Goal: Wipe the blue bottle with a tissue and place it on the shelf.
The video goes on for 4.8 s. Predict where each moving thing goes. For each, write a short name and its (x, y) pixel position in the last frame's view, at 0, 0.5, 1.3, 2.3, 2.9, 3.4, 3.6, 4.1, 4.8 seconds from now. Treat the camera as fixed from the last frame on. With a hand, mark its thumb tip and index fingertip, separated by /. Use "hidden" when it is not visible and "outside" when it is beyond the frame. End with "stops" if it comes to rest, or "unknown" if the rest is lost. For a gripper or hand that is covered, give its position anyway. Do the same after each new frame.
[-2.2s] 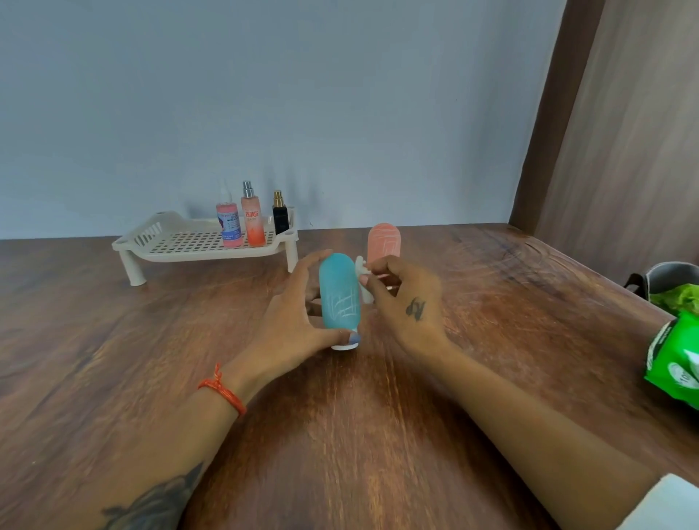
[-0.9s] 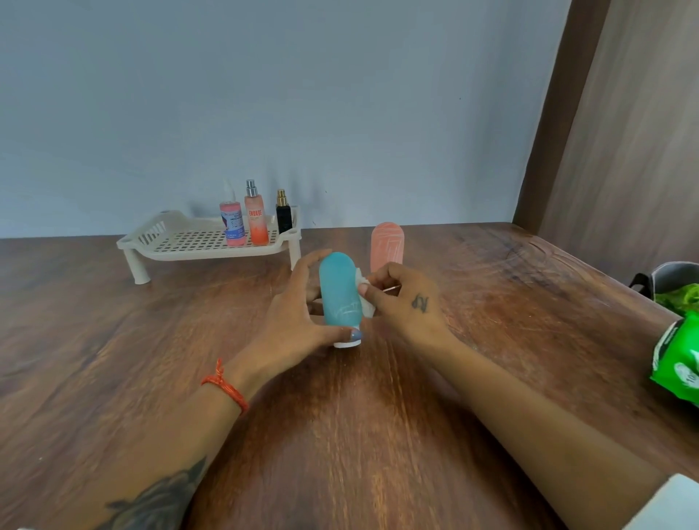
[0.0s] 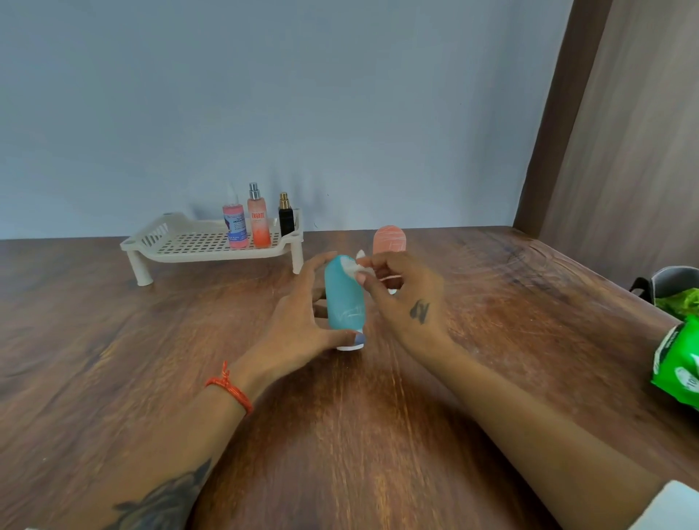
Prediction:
crumpled white tissue: (354, 266) (326, 305) (327, 311) (367, 267) (368, 287) (352, 317) (351, 275) (334, 317) (366, 276)
right hand: (360, 269)/(360, 261) (347, 315)/(327, 309) (349, 324)/(328, 321) (375, 277)/(370, 268) (374, 290)/(370, 288) (360, 321)/(354, 321) (359, 282)/(354, 272) (347, 326)/(333, 324) (370, 272)/(369, 271)

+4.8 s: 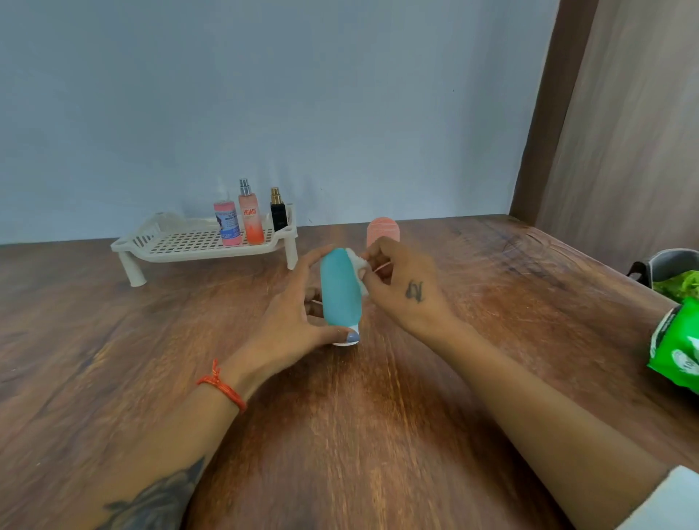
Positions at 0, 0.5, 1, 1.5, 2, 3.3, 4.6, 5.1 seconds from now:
crumpled white tissue: (358, 269) (363, 289) (354, 264) (345, 268) (334, 266) (335, 265) (340, 264) (320, 276)
left hand: (361, 334)/(337, 245) (359, 331)/(330, 244) (362, 331)/(331, 238) (356, 344)/(345, 255) (350, 341)/(345, 249) (346, 341)/(345, 251) stops
right hand: (362, 264)/(361, 264) (367, 282)/(366, 281) (359, 263)/(357, 254) (349, 269)/(336, 258) (348, 268)/(330, 251) (348, 266)/(338, 254) (346, 266)/(339, 252) (338, 281)/(324, 269)

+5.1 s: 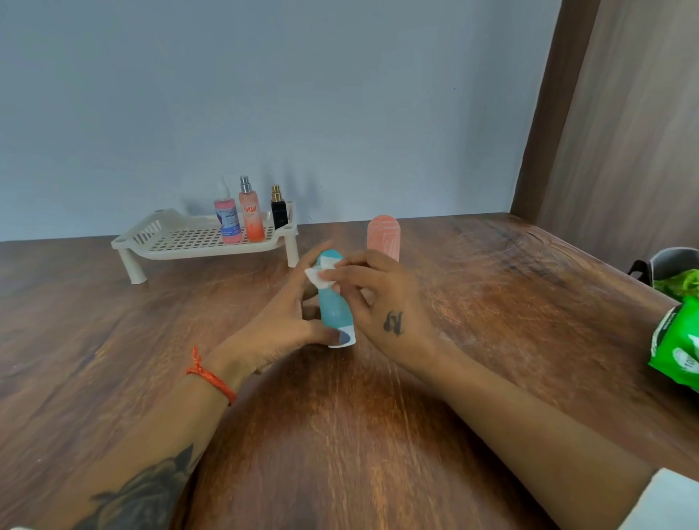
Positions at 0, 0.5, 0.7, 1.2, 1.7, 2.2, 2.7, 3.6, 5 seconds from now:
crumpled white tissue: (321, 273) (318, 279) (326, 272) (322, 262) (327, 291) (324, 315) (340, 261) (357, 303) (317, 276)
left hand: (344, 336)/(339, 242) (345, 338)/(337, 244) (343, 338)/(338, 244) (348, 342)/(341, 254) (342, 340)/(341, 243) (339, 341)/(342, 241) (345, 341)/(337, 244) (344, 344)/(345, 245) (349, 344)/(349, 260)
right hand: (339, 279)/(325, 266) (336, 284)/(323, 273) (341, 277)/(331, 265) (339, 280)/(323, 264) (341, 294)/(327, 287) (337, 325)/(320, 324) (349, 271)/(342, 261) (363, 309)/(360, 304) (331, 285)/(318, 278)

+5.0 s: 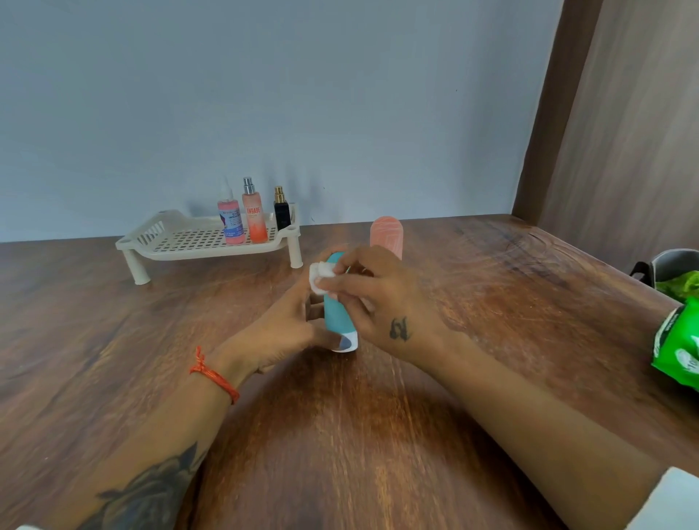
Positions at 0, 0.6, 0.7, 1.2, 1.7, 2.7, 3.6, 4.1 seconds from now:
blue squeeze bottle: (340, 303) (341, 300) (341, 301) (339, 299) (340, 301) (310, 262) (299, 262) (293, 268)
crumpled white tissue: (321, 276) (356, 253) (330, 266) (357, 280) (333, 263) (348, 277) (341, 287) (330, 297)
left hand: (353, 344)/(353, 261) (351, 343)/(348, 247) (354, 344)/(347, 253) (349, 340)/(346, 244) (350, 342)/(346, 248) (329, 287)/(291, 224) (332, 283)/(266, 212) (330, 272)/(256, 229)
right hand: (335, 286)/(322, 279) (363, 267)/(357, 256) (349, 276)/(336, 262) (357, 276)/(355, 274) (346, 275)/(332, 253) (351, 282)/(343, 273) (343, 289)/(339, 283) (331, 299)/(325, 288)

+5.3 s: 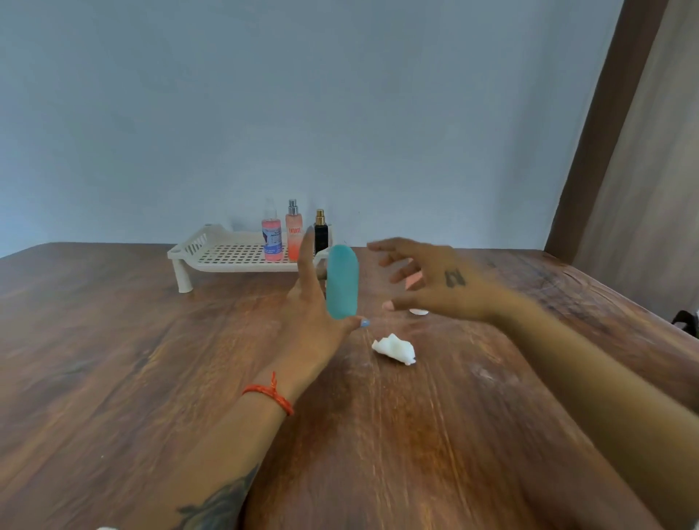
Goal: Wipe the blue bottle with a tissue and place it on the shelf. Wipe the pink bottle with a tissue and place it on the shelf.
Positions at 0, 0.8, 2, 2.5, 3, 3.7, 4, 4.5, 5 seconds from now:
blue squeeze bottle: (342, 287) (314, 263) (236, 225) (239, 230) stops
pink squeeze bottle: (416, 280) (416, 280) (416, 280) (416, 280) (416, 280) (416, 280) (423, 279) (399, 279) (367, 313)
left hand: (372, 319)/(311, 227) (347, 302)/(281, 213) (251, 274)/(196, 239) (248, 273)/(194, 240) (251, 270)/(198, 233) (357, 294)/(314, 224) (373, 321)/(348, 247) (386, 332)/(365, 249) (380, 352)/(371, 265)
right hand: (379, 304)/(363, 243) (331, 249)/(302, 227) (249, 215)/(225, 203) (251, 217)/(227, 207) (253, 205)/(228, 183) (404, 242)/(406, 205) (420, 296)/(426, 240) (394, 296)/(417, 233) (366, 326)/(383, 267)

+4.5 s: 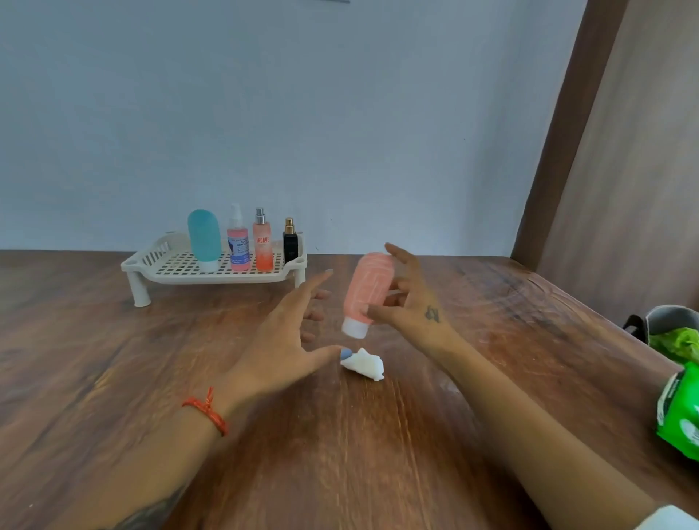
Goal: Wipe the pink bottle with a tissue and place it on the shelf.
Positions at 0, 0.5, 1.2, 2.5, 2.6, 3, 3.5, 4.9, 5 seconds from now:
pink squeeze bottle: (367, 294) (334, 331) (332, 330) (334, 340) (336, 337) (335, 339) (335, 337) (335, 329) (336, 330)
crumpled white tissue: (364, 364) (364, 364) (368, 299) (325, 302) (332, 297) (323, 301) (329, 299) (342, 317) (355, 313)
left hand: (353, 348)/(332, 264) (347, 370)/(339, 280) (353, 367)/(333, 276) (355, 374)/(341, 282) (358, 373)/(342, 280) (357, 374)/(343, 295) (354, 374)/(341, 286) (351, 372)/(337, 282) (354, 369)/(334, 280)
right hand: (362, 310)/(386, 246) (333, 343)/(351, 281) (369, 300)/(366, 280) (331, 341)/(324, 302) (339, 316)/(332, 290) (336, 323)/(322, 298) (338, 324)/(330, 293) (349, 329)/(342, 319) (357, 316)/(355, 307)

